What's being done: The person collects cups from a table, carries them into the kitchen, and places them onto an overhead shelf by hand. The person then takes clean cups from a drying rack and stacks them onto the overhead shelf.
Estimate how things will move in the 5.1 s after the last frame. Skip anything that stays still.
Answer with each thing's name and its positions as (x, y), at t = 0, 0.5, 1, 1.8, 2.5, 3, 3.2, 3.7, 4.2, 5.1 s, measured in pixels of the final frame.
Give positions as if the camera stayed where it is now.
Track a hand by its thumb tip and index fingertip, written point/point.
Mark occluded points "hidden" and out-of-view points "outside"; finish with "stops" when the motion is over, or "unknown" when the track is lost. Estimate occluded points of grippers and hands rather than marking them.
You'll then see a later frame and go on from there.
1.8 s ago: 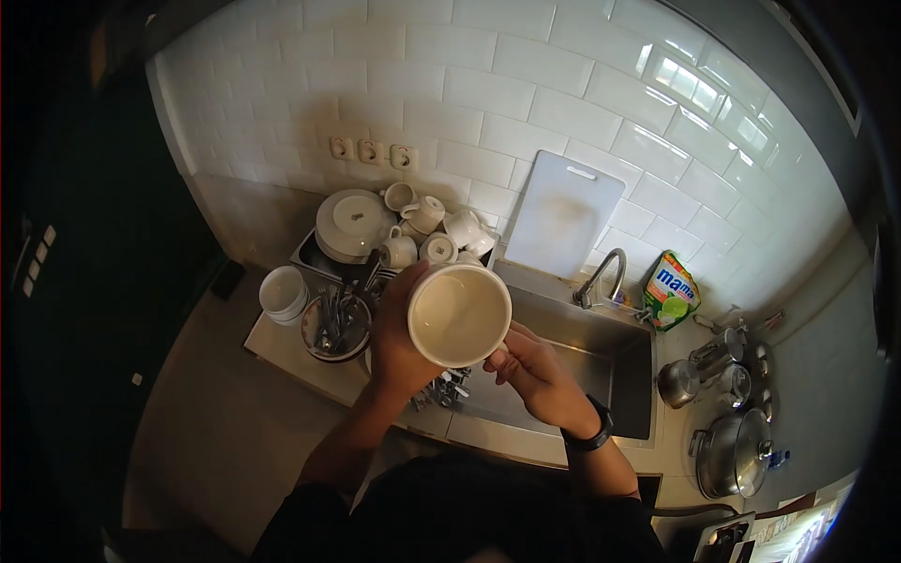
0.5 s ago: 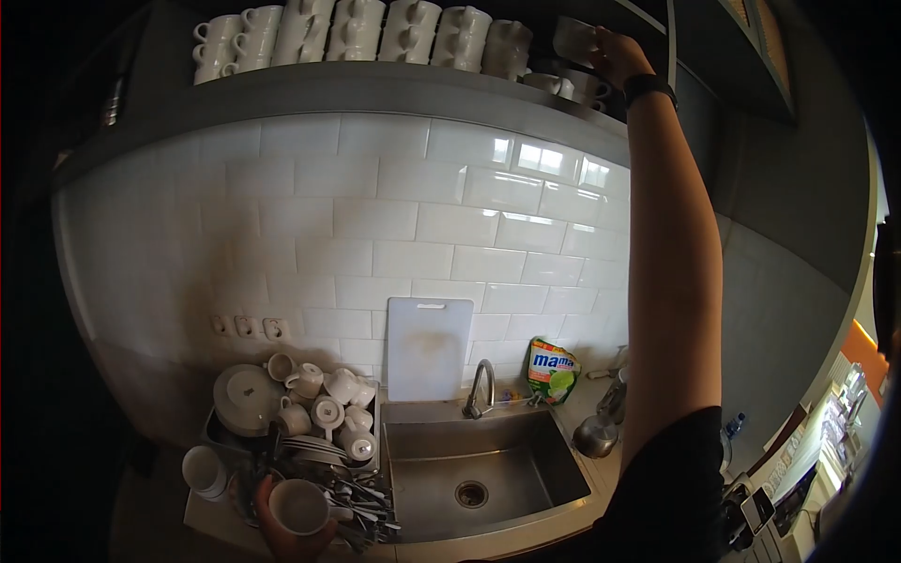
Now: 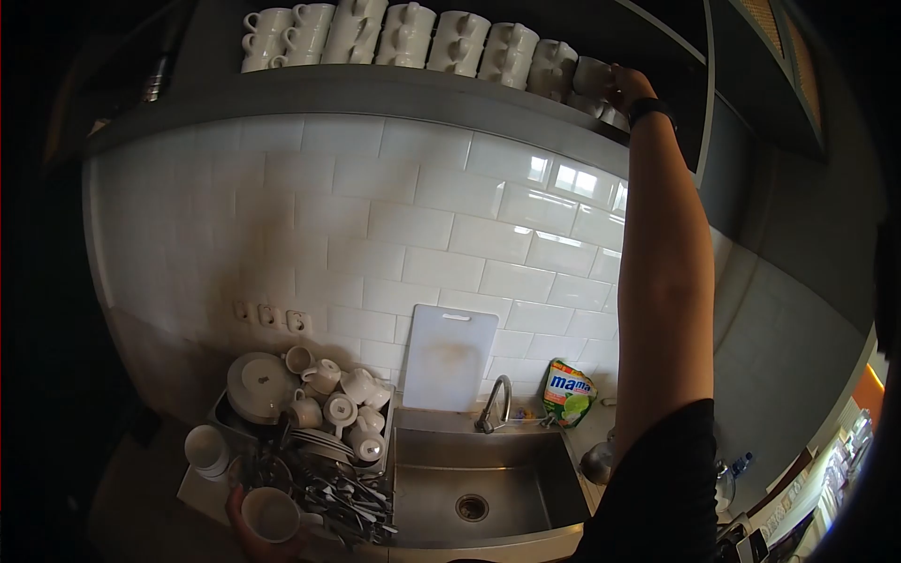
white ceramic cup: (270, 515) (269, 521) (272, 528) (320, 507) (447, 388) (633, 44) (621, 44) (607, 55) (598, 65) (599, 66)
left hand: (297, 529)/(242, 487) (295, 534)/(239, 494) (294, 536)/(240, 501) (363, 537)/(284, 464) (381, 504)/(322, 416) (296, 489)/(273, 459) (276, 499)/(261, 476) (274, 519)/(262, 504) (254, 531)/(243, 515) (252, 540)/(236, 524)
right hand: (610, 59)/(602, 70) (601, 63)/(600, 78) (601, 62)/(600, 85) (403, 551)/(398, 525) (538, 398)/(496, 405) (677, 26)/(650, 42) (642, 28)/(633, 34) (622, 36)/(614, 43) (612, 49)/(605, 57) (600, 62)/(608, 73)

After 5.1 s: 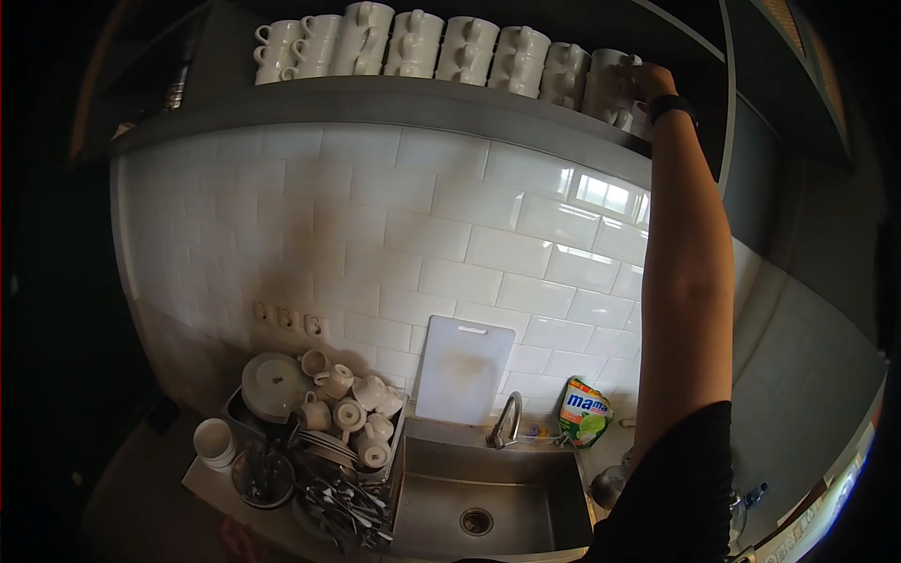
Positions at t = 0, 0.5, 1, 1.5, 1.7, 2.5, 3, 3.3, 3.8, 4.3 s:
left hand: (238, 530)/(227, 513) (222, 542)/(215, 528) outside/(239, 550) outside unknown
right hand: (615, 65)/(625, 76) (666, 19)/(669, 23) (381, 534)/(385, 522) outside unknown

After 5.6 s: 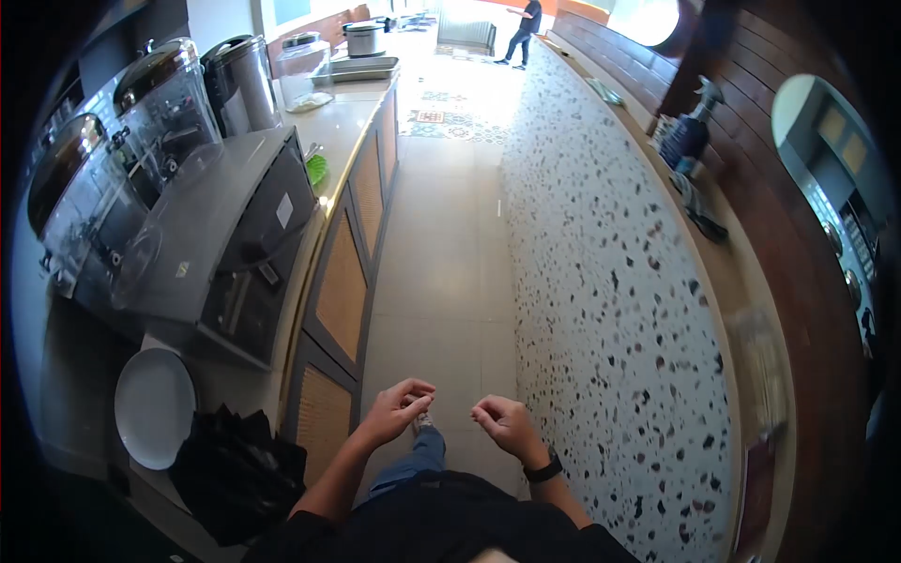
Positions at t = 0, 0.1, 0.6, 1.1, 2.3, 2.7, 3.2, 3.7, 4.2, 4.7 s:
left hand: (428, 399)/(431, 391) (427, 351)/(430, 343) (449, 207)/(451, 207) (466, 116)/(466, 119) (461, 66)/(462, 69) (473, 51)/(473, 53) (476, 52)/(477, 54) (494, 44)/(496, 46) (523, 46)/(525, 48) (541, 51)/(542, 53)
right hand: (476, 411)/(479, 412) (453, 375)/(456, 377) (470, 240)/(470, 246) (477, 125)/(479, 128) (470, 77)/(471, 80) (479, 55)/(480, 57) (483, 52)/(484, 54) (498, 47)/(498, 49) (529, 49)/(530, 51) (549, 56)/(549, 58)

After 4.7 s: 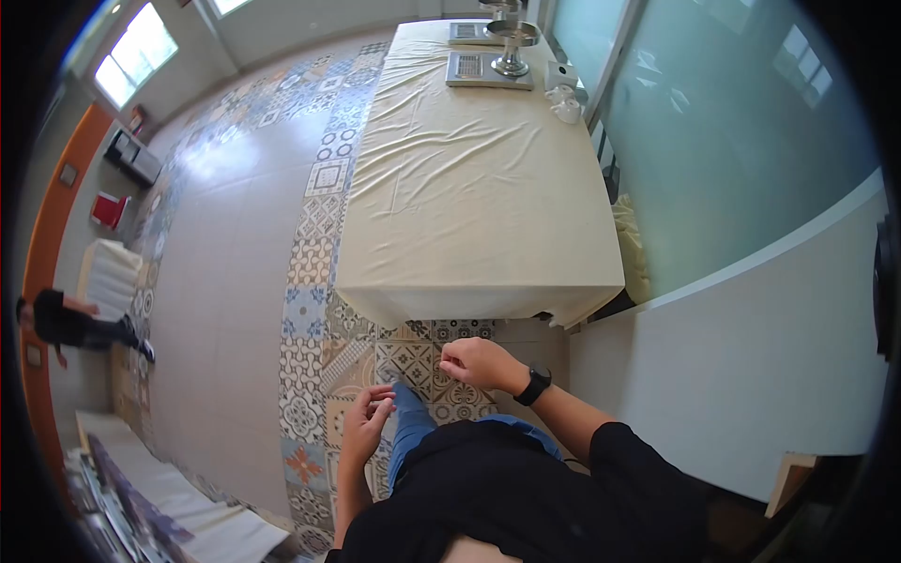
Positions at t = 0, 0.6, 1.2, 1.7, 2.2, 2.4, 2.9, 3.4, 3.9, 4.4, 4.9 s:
white ceramic cup: (567, 111) (567, 111) (567, 111) (568, 107) (557, 111) (543, 123) (509, 147) (506, 140) (498, 141) stops
left hand: (389, 400)/(389, 389) (383, 225)/(389, 229) (472, 174)/(447, 153) (488, 173)/(459, 143) stops
right hand: (445, 366)/(450, 363) (420, 284)/(427, 288) (538, 167)/(536, 171) (560, 101)/(578, 102) (550, 109)/(565, 103) (537, 122)/(548, 112) (502, 149)/(516, 133) (523, 134)/(522, 137) (504, 139)/(510, 141) (500, 142)/(505, 146) (551, 95)/(562, 88)

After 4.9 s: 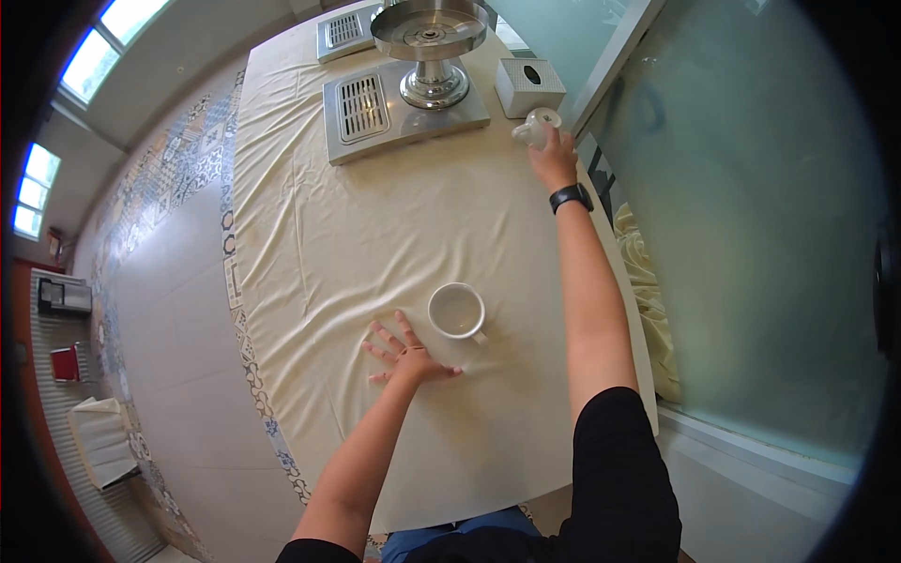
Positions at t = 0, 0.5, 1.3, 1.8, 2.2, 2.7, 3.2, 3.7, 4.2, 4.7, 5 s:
white ceramic cup: (456, 311) (456, 311) (456, 311) (448, 312) (463, 331) hidden hidden hidden hidden hidden hidden
white ceramic cup: (541, 127) (537, 130) (523, 218) (492, 313) (467, 306) (460, 305) (453, 307) (455, 522) outside outside outside
left hand: (462, 371)/(394, 315) (461, 370)/(393, 314) (463, 372)/(392, 315) (464, 356)/(424, 300) (479, 343)/(459, 281) (469, 343)/(457, 273) (466, 344)/(452, 300) (455, 538)/(451, 506) outside outside outside
right hand: (532, 145)/(548, 125) (530, 124)/(544, 109) (514, 217)/(542, 194) (539, 307)/(500, 298) (517, 314)/(497, 302) (489, 330)/(491, 311) (483, 343)/(469, 351) (484, 560)/outside outside outside outside

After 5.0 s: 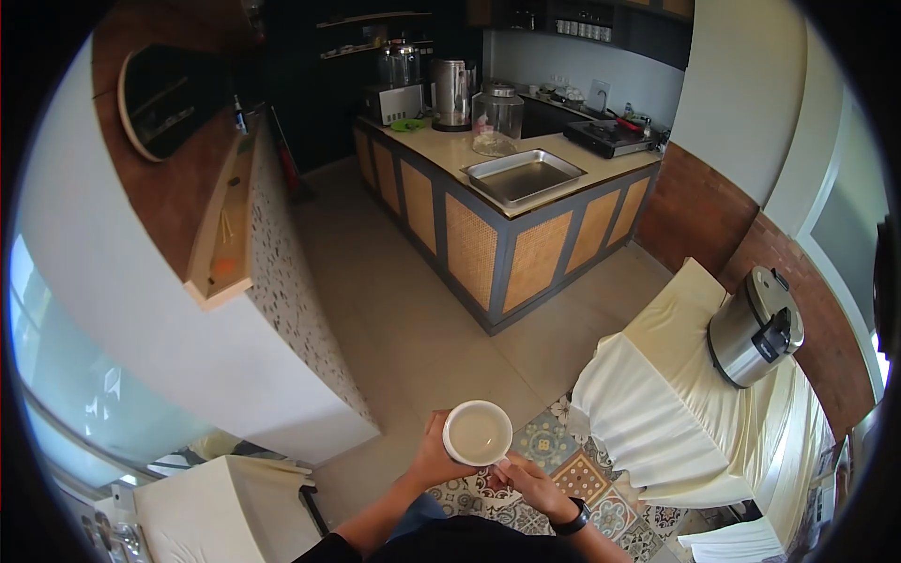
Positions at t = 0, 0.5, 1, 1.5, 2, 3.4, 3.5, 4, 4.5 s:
white ceramic cup: (477, 434) (436, 291) (392, 192) (353, 152) (313, 143) (307, 111) (308, 108) (329, 99) (353, 89)
left hand: (485, 460)/(467, 413) (444, 314)/(429, 284) (395, 206)/(389, 189) (359, 160)/(349, 151) (320, 146)/(314, 145) (309, 115)/(306, 114) (311, 110)/(309, 108) (329, 101)/(330, 99) (352, 92)/(355, 91)
right hand: (503, 464)/(491, 474) (454, 303)/(447, 319) (402, 194)/(399, 208) (363, 149)/(361, 158) (321, 139)/(321, 145) (310, 108)/(309, 113) (312, 106)/(310, 110) (331, 100)/(329, 103) (352, 87)/(351, 91)

